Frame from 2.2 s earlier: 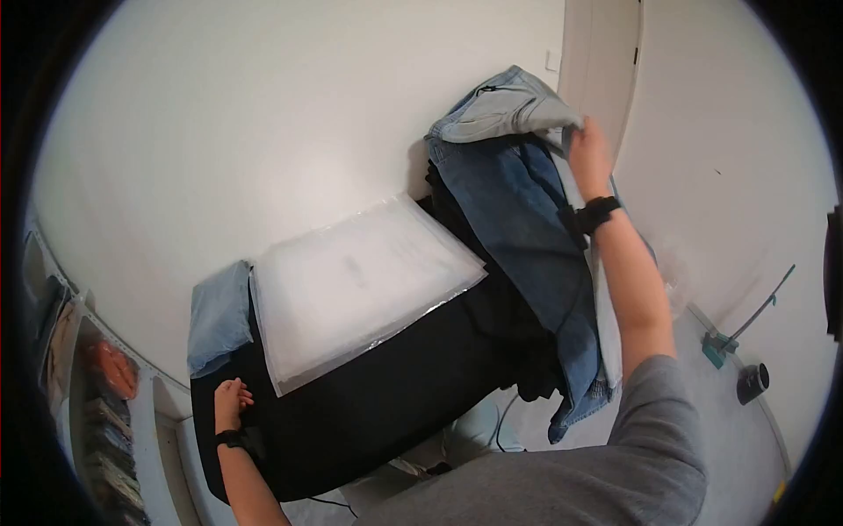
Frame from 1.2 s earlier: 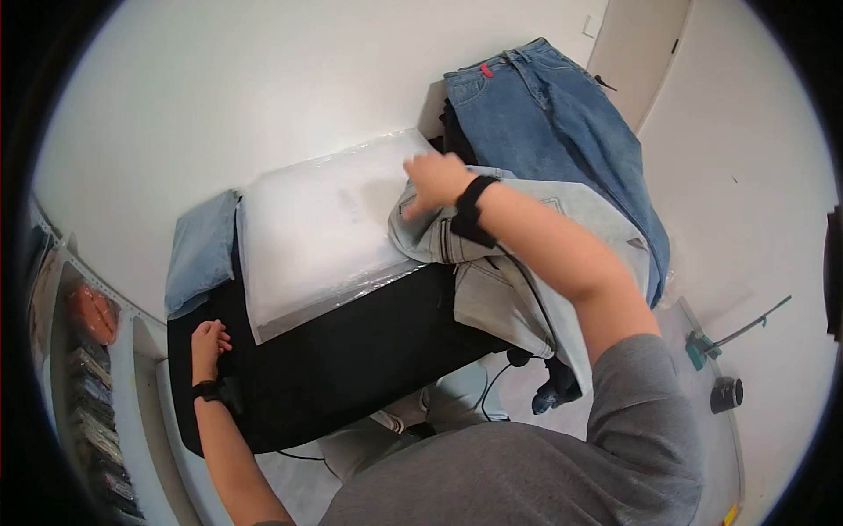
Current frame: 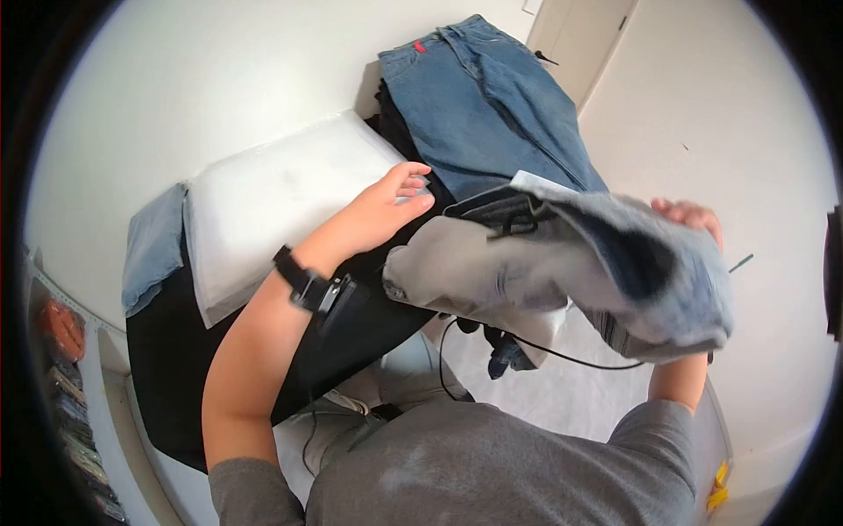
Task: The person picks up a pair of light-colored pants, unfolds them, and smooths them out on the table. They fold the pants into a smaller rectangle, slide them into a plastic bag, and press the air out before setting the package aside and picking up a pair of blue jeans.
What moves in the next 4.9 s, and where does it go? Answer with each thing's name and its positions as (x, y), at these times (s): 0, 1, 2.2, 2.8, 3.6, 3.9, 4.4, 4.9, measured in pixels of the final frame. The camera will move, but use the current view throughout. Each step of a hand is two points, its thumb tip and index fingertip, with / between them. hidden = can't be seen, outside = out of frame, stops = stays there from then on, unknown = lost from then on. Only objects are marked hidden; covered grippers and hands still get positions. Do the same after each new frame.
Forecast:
light-wash denim jogger pants: (547, 270) (644, 423) (562, 308) (597, 348) (608, 359) (624, 368) (645, 369) (636, 363)
left hand: (429, 198)/(429, 169) (600, 396)/(608, 383) (641, 212)/(621, 183) (617, 250)/(607, 215) (575, 196)/(564, 171) (588, 183)/(592, 179) (640, 239)/(618, 203) (591, 245)/(580, 211)
right hand: (697, 234)/(689, 219) (748, 390)/(747, 385) (554, 399)/(575, 373) (700, 317)/(695, 305) (715, 335)/(721, 323) (727, 354)/(715, 332) (725, 335)/(719, 327) (727, 336)/(721, 324)

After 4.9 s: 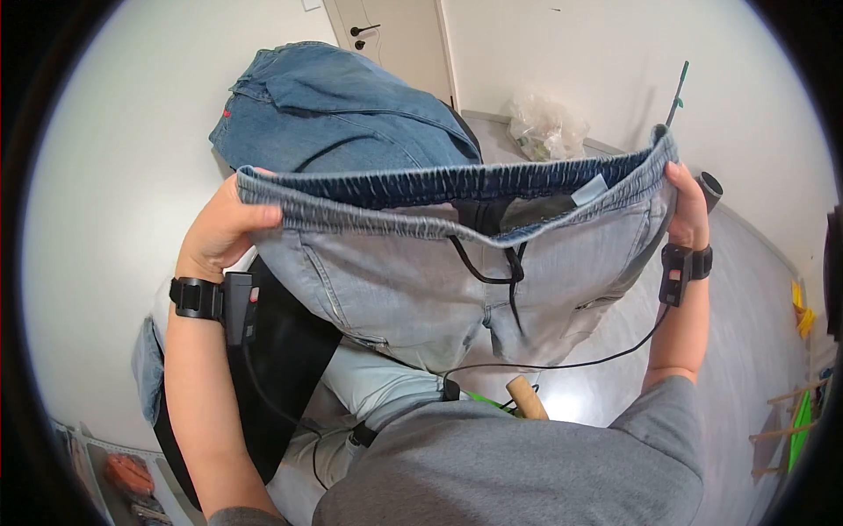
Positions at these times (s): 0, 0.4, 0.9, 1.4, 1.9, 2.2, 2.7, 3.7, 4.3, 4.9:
light-wash denim jogger pants: (474, 296) (462, 209) (494, 195) (495, 281) (541, 330) (523, 315) (481, 298) (477, 287) (450, 314) (429, 279)
left hand: (275, 217)/(290, 181) (339, 112)/(334, 109) (425, 135)/(435, 149) (449, 243)/(444, 196) (482, 329)/(522, 282) (476, 311)/(511, 271) (415, 267)/(409, 218) (394, 241)/(392, 202) (427, 270)/(430, 216) (345, 200)/(347, 175)
right hand: (669, 160)/(646, 149) (606, 109)/(593, 107) (427, 205)/(456, 145) (587, 197)/(570, 187) (612, 309)/(603, 306) (593, 282)/(588, 282) (556, 233)/(547, 226) (558, 250)/(578, 219) (443, 253)/(452, 202) (509, 308)/(501, 301)

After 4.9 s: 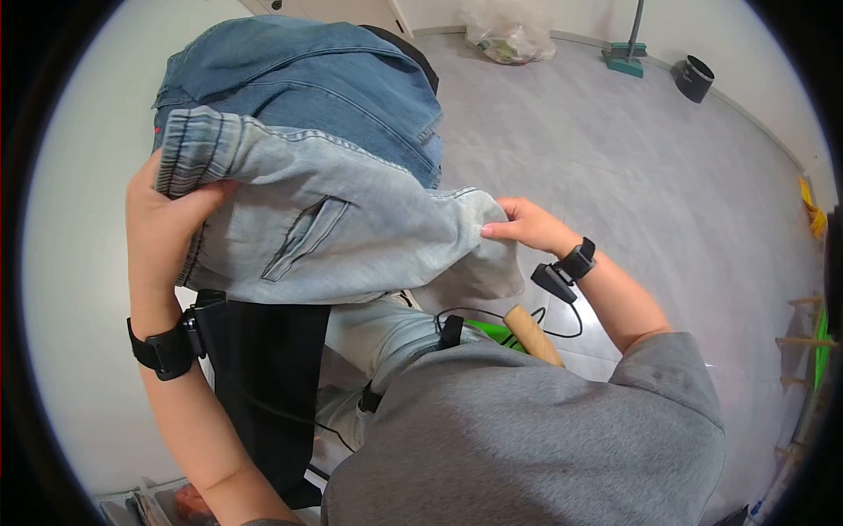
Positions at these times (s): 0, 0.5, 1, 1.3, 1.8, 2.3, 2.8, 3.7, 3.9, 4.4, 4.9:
light-wash denim jogger pants: (362, 230) (318, 248) (319, 210) (320, 183) (302, 126) (311, 121) (272, 154) (252, 158) (239, 173) (215, 202) (203, 285)
left hand: (220, 188)/(215, 160) (123, 230)/(117, 197) (67, 212)/(67, 183) unknown
right hand: (483, 232)/(475, 224) (448, 213)/(411, 227) (470, 157)/(467, 144) (465, 112)/(460, 119) (475, 218)/(457, 195) (483, 265)/(473, 250) (476, 304)/(475, 292) (455, 219)/(446, 204) (449, 236)/(434, 222) (443, 186)/(452, 185) (434, 144)/(442, 141)

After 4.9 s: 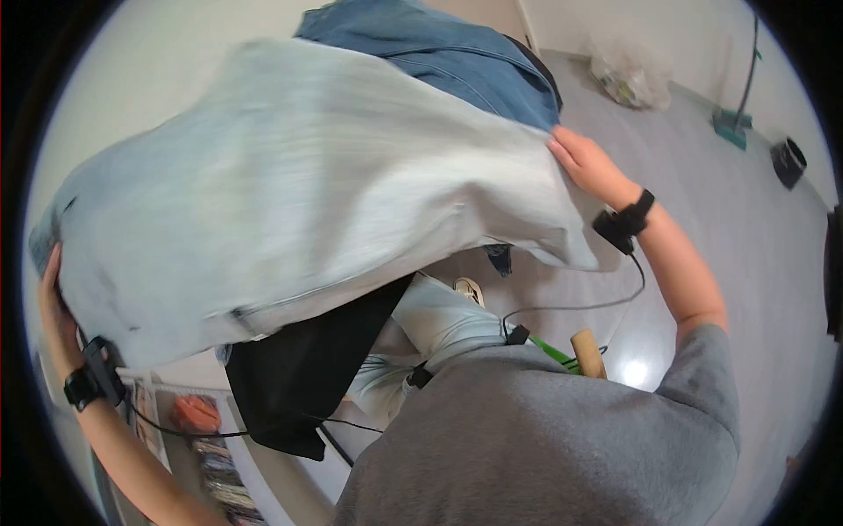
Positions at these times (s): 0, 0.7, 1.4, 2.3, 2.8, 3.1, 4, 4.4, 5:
light-wash denim jogger pants: (323, 197) (456, 138) (508, 126) (559, 142) (635, 309) (574, 213) (556, 160) (565, 161) (555, 181)
left hand: (53, 254)/(62, 242) outside (484, 158)/(481, 42) (343, 46)/(345, 31) (230, 67)/(262, 62) outside (474, 121)/(466, 54) (476, 106)/(469, 72) (537, 94)/(531, 75)
right hand: (549, 147)/(555, 146) (456, 204)/(458, 41) (531, 91)/(514, 56) (762, 64)/(743, 53) unknown

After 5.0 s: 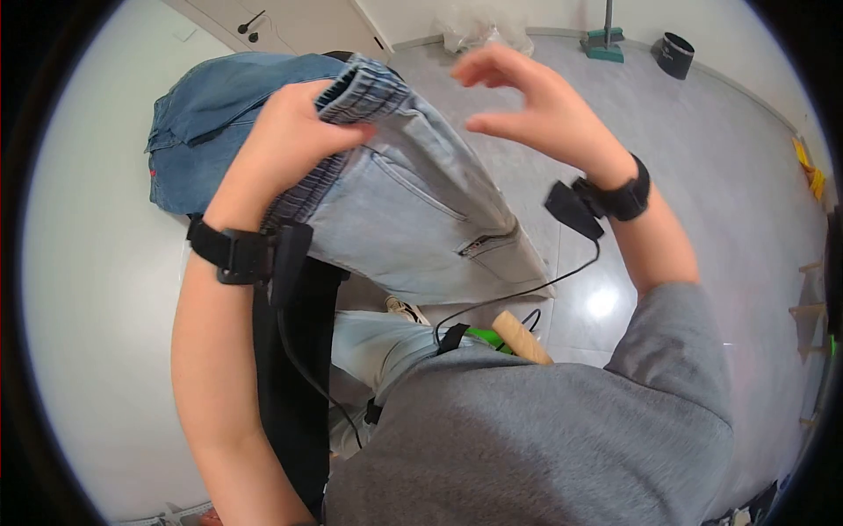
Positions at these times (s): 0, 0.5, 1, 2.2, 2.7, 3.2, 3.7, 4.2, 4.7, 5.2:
light-wash denim jogger pants: (421, 224) (398, 214) (379, 234) (249, 443) (245, 400) (249, 388) (261, 407) (273, 406) (259, 443) (259, 443)
left hand: (368, 131)/(359, 108) (323, 122)/(310, 89) (172, 167)/(152, 113) outside outside (252, 502)/(231, 487) (237, 467)/(234, 465) (238, 469)/(231, 464) (245, 485)/(230, 478) (258, 495)/(250, 494)
right hand: (470, 121)/(456, 79) (499, 247)/(499, 233) (523, 231)/(527, 224) (195, 269)/(191, 257) (219, 143)/(214, 127) (217, 180)/(244, 151) (202, 127)/(218, 107) (235, 140)/(249, 122) (213, 386)/(199, 377) (244, 396)/(223, 381)

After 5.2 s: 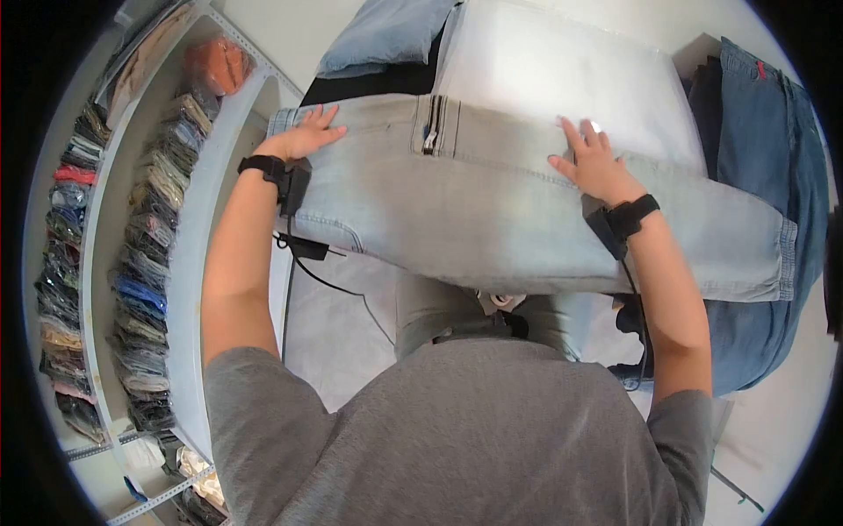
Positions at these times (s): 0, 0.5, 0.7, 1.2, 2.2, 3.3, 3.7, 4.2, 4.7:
light-wash denim jogger pants: (494, 197) (506, 206) (511, 201) (502, 204) (505, 212) (497, 207) (500, 187) (497, 181) (488, 175)
left hand: (345, 135)/(332, 109) (445, 278)/(462, 241) (451, 240)/(456, 227) (425, 236)/(436, 223) (409, 272)/(433, 261) (397, 277)/(413, 262) (402, 240)/(400, 234) (410, 199)/(395, 215) (362, 235)/(368, 214)
right hand: (555, 163)/(568, 122) (531, 263)/(522, 242) (531, 265)/(528, 249) (443, 302)/(455, 267) (552, 310)/(539, 293) (507, 287)/(494, 261) (551, 256)/(551, 236) (537, 216)/(555, 215) (437, 199)/(456, 198)

